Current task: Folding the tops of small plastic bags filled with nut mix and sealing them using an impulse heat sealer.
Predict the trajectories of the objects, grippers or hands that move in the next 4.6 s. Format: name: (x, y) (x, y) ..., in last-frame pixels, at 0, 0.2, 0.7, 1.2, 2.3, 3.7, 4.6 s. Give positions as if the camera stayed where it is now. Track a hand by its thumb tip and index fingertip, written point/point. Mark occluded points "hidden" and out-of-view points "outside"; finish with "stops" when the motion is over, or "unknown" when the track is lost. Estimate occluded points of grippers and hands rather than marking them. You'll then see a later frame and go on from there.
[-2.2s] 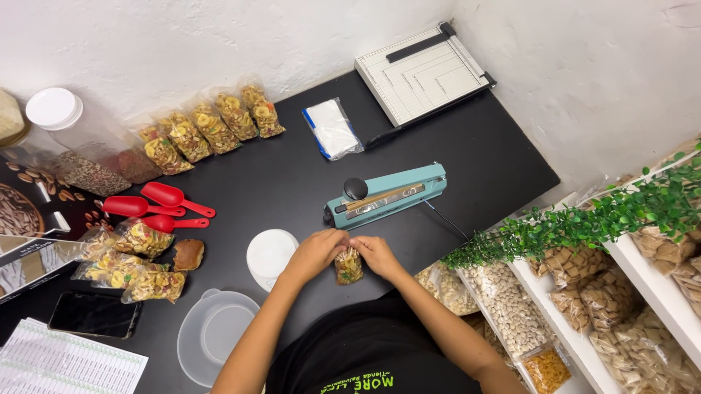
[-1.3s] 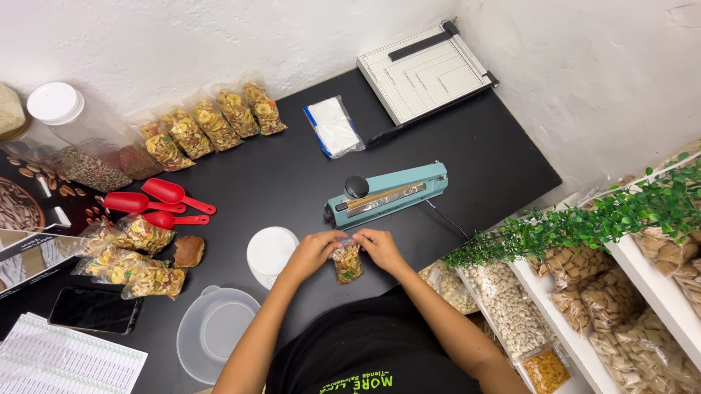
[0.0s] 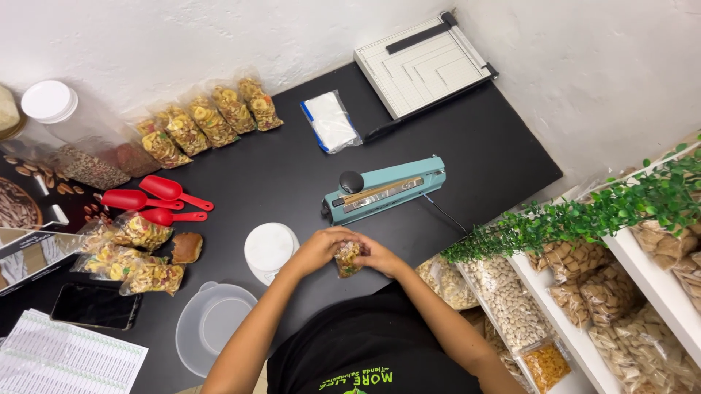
small clear bag of nut mix: (348, 258) (355, 245) (380, 216) (388, 211) (388, 206) (389, 207) (384, 204)
left hand: (346, 244)/(358, 242) (349, 224)/(361, 222) (373, 189)/(381, 184) (378, 195)/(384, 182) (379, 185)/(385, 176) (371, 182)/(372, 179) (374, 168)/(374, 170)
right hand: (349, 263)/(344, 235) (349, 246)/(347, 225) (371, 201)/(370, 209) (421, 175)/(423, 175) (387, 169)/(387, 172) (388, 173)/(386, 172) (384, 176)/(381, 176)

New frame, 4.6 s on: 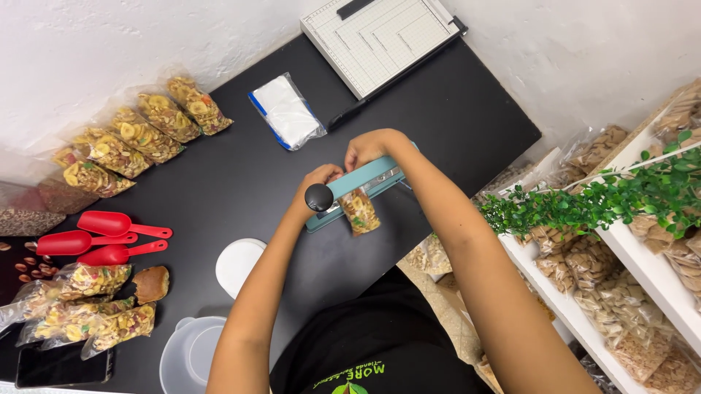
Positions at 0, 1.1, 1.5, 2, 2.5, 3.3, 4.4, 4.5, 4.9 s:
small clear bag of nut mix: (358, 210) (347, 224) (344, 232) (343, 230) (339, 242) (337, 248) (333, 259) stops
left hand: (341, 174)/(342, 175) (338, 222)/(339, 220) (344, 243)/(346, 237) (340, 240)/(339, 240) (326, 253)/(329, 250) (329, 248)/(323, 252) (336, 244)/(335, 244) (335, 244)/(334, 243) (333, 249)/(330, 245)
right hand: (354, 179)/(350, 178) (377, 162)/(373, 160) (360, 239)/(350, 229) (353, 239)/(353, 234) (351, 245)/(354, 243) (353, 245)/(357, 245) (346, 245)/(349, 243) (346, 243)/(349, 240) (345, 242)/(339, 231)

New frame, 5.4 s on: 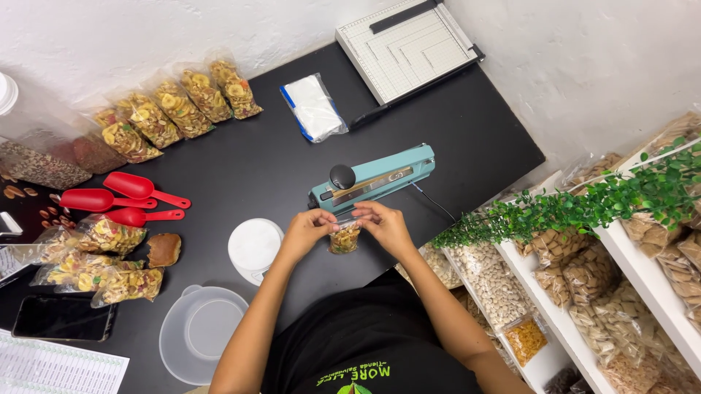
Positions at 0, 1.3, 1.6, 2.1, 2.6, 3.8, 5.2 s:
small clear bag of nut mix: (345, 239) (347, 242) (345, 243) (349, 245) (355, 238) (374, 215) (383, 206)
left hand: (338, 229)/(336, 222) (341, 229)/(337, 229) (334, 229)/(335, 224) (353, 236)/(345, 220) (363, 226)/(356, 226) (367, 187)/(361, 179) (365, 180)/(368, 176)
right hand: (357, 223)/(352, 204) (358, 222)/(361, 208) (356, 223)/(360, 212) (355, 223)/(358, 214) (365, 217)/(368, 206) (406, 194)/(407, 190) (382, 163)/(378, 169)

